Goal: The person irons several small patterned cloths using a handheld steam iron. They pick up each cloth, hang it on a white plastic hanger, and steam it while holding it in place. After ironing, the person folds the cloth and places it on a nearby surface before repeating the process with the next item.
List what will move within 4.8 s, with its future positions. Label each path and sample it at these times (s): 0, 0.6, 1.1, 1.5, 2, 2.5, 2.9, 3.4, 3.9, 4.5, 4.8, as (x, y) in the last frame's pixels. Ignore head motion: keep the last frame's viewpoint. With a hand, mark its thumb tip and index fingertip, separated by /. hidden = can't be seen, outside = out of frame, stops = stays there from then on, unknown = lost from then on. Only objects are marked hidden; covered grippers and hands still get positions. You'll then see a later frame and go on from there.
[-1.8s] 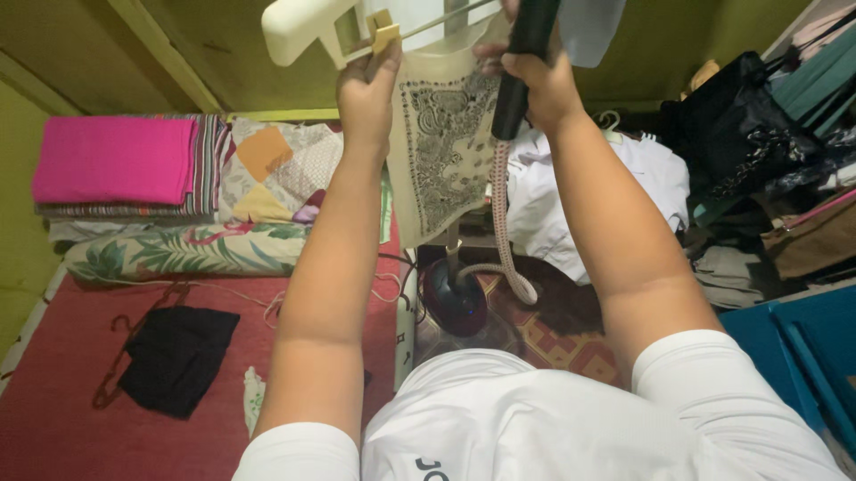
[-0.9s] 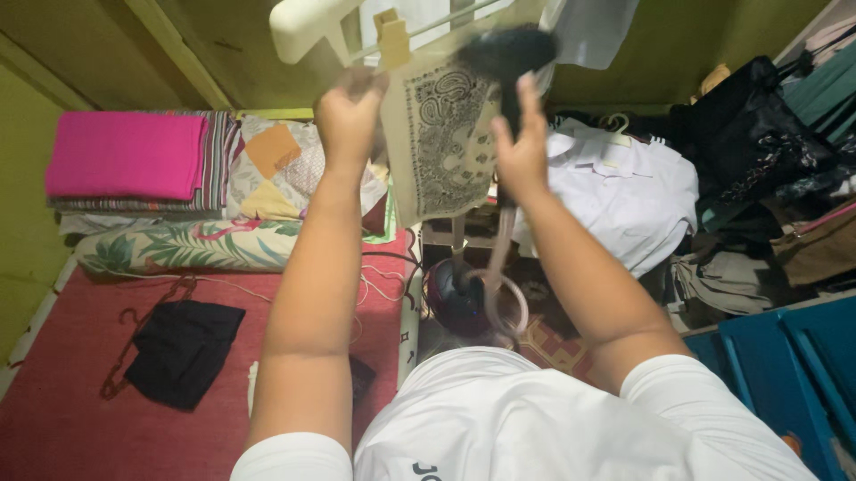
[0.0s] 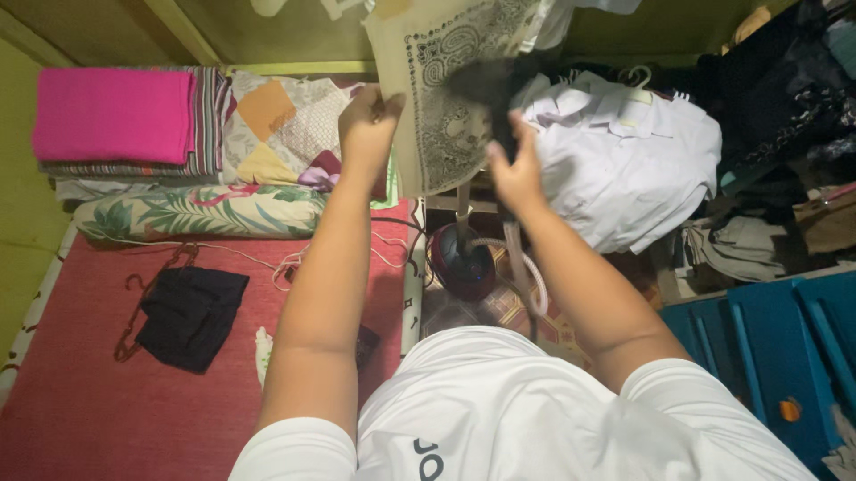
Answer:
black handheld steamer wand: (495, 104) (481, 196) (487, 194) (497, 190) (619, 164) (656, 117) (653, 120) (691, 125) stops
cream paisley bandana: (448, 87) (474, 81) (476, 95) (494, 74) (494, 74) (494, 74) (494, 74) (494, 74) (488, 68) (457, 75) (425, 82)
left hand: (402, 100)/(397, 92) (426, 188)/(420, 188) (412, 213)/(403, 201) (435, 190)/(405, 162) (424, 172)/(387, 162) (460, 169)/(416, 176) (460, 157)/(419, 165) (543, 61)/(540, 24) outside (488, 99)/(490, 79) (433, 107)/(437, 92)
right hand: (491, 146)/(514, 114) (481, 222)/(495, 195) (487, 224)/(506, 205) (492, 222)/(512, 203) (598, 196)/(631, 178) (650, 135)/(656, 135) (647, 147)/(669, 142) (638, 14)/outside outside outside outside

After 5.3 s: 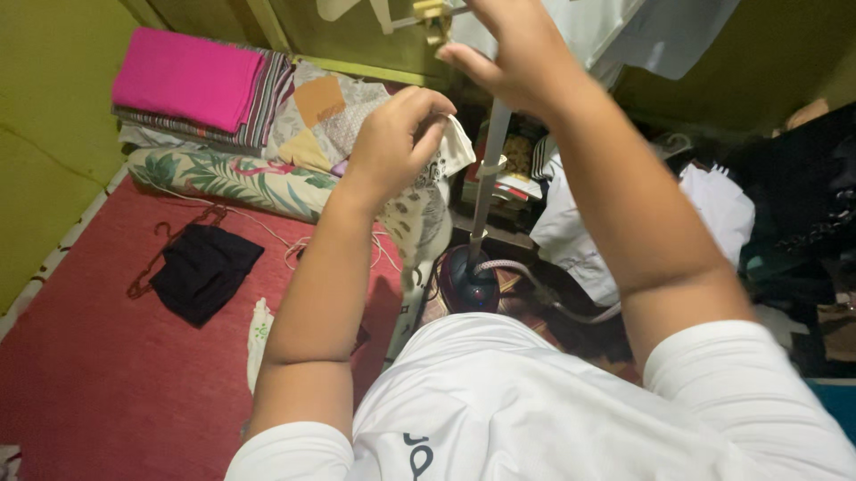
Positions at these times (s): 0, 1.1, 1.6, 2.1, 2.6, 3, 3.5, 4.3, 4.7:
cream paisley bandana: (423, 200) (523, 183) (542, 177) (545, 267) (543, 251) (483, 274) (316, 304) (315, 359) (309, 346)
left hand: (441, 128)/(447, 111) (434, 166)/(437, 165) (434, 128)/(494, 139) (485, 214)/(499, 217) (480, 242)/(462, 226) (429, 305)/(418, 280) (276, 345)/(276, 338) (310, 419)/(315, 412) (299, 382)/(278, 375)
right hand: (461, 64)/(469, 15) (611, 130)/(604, 132) (677, 151)/(591, 142) (608, 224)/(590, 223) (606, 231)/(611, 214) (535, 265)/(526, 243) (381, 277)/(384, 269) (373, 352)/(368, 351) (354, 323)/(354, 318)

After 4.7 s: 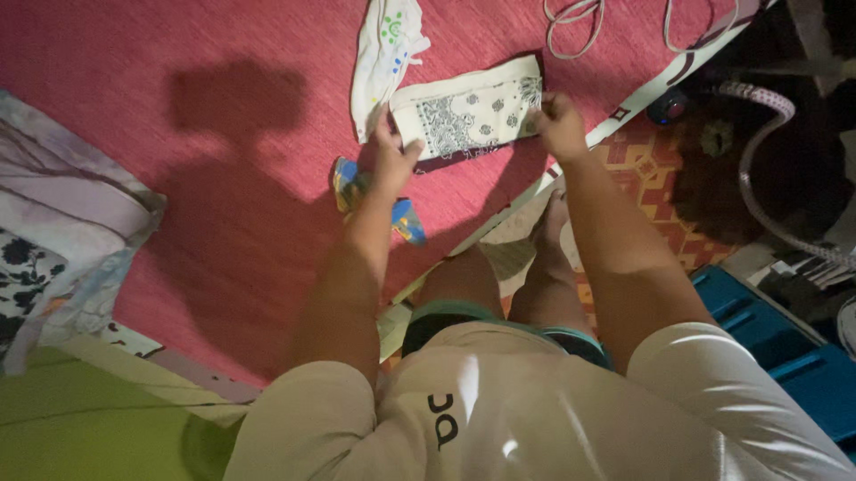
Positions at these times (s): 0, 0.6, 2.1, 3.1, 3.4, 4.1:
cream paisley bandana: (468, 112) (468, 123) outside stops
yellow and blue plaid cloth: (358, 191) (358, 191) outside hidden hidden hidden
left hand: (416, 144)/(389, 111) (414, 147)/(406, 116) outside unknown
right hand: (536, 107)/(537, 95) (531, 111)/(540, 103) outside unknown

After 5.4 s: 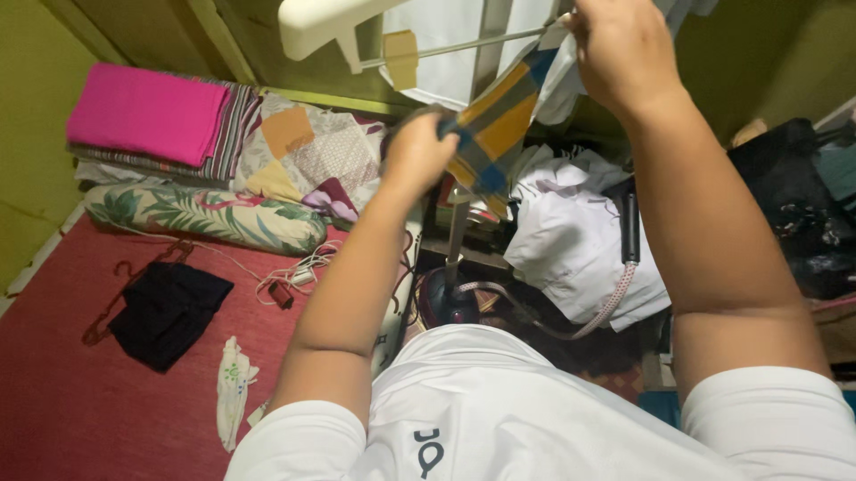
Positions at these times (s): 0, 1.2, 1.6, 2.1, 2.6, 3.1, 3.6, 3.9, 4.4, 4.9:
black handheld steamer wand: (630, 218) (630, 218) (630, 218) (630, 218) (630, 218) (647, 189) (596, 195) (473, 167) (430, 240) (429, 202)
yellow and blue plaid cloth: (495, 127) (458, 146) (457, 145) (449, 133) (464, 155) (419, 159) (422, 160) (435, 168) (449, 144) (456, 142)
left hand: (454, 134)/(447, 116) (394, 104)/(381, 92) (396, 105)/(372, 90) (420, 125)/(400, 103) (435, 230)/(429, 231) (433, 247)/(432, 243) (424, 248)/(420, 248) (429, 252)/(429, 250) (423, 262)/(427, 255) (427, 256)/(427, 259)
right hand: (581, 23)/(578, 22) (375, 56)/(383, 40) (395, 40)/(400, 38) (463, 102)/(482, 60) (513, 225)/(512, 222) (627, 220)/(646, 210) (589, 244)/(611, 226) (493, 237)/(515, 200) (448, 294)/(440, 255) (441, 267)/(436, 225)

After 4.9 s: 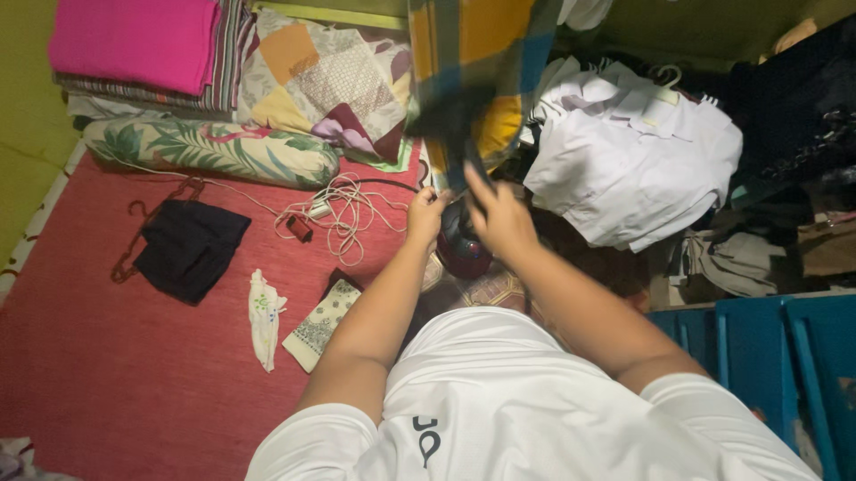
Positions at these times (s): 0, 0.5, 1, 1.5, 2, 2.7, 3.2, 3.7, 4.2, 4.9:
black handheld steamer wand: (459, 136) (477, 65) (580, 146) (575, 148) (582, 154) (603, 137) (592, 140) (603, 146) (591, 146) (458, 189)
yellow and blue plaid cloth: (479, 64) (475, 85) (478, 100) (490, 110) (490, 108) (484, 96) (484, 100) (487, 104) (474, 87) (470, 69)
left hand: (448, 194)/(448, 197) (448, 196)/(448, 200) (449, 206)/(447, 200) (456, 217)/(454, 205) (452, 209)/(455, 198) (448, 207)/(445, 215) (445, 206)/(441, 213) (455, 209)/(442, 221) (450, 205)/(448, 205) (438, 206)/(439, 203)
right hand: (470, 206)/(467, 161) (473, 155)/(480, 105) (523, 186)/(524, 182) (539, 188)/(529, 168) (548, 197)/(533, 173) (559, 179)/(547, 155) (543, 187)/(547, 185) (547, 183)/(550, 183) (538, 187)/(554, 177) (466, 238)/(461, 205)

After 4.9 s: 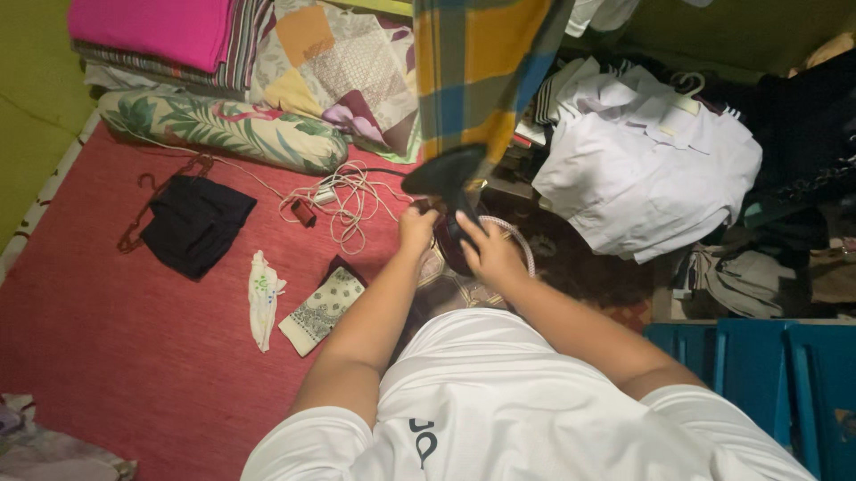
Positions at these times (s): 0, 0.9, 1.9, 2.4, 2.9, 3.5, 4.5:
black handheld steamer wand: (453, 191) (581, 134) (570, 164) (583, 184) (533, 54) (537, 51) (516, 167)
yellow and blue plaid cloth: (479, 69) (473, 90) (464, 106) (469, 98) (450, 85) (458, 82) (462, 78)
left hand: (438, 205)/(439, 202) (438, 213)/(437, 209) (430, 218)/(432, 211) (515, 204)/(518, 206) (514, 197)/(511, 194) (513, 209)/(515, 200) (501, 205)/(504, 200)
right hand: (462, 240)/(459, 206) (539, 180)/(538, 165) (554, 200)/(533, 186) (559, 223)/(549, 198) (525, 133)/(551, 81) (529, 125)/(551, 89) (516, 227)/(525, 196)

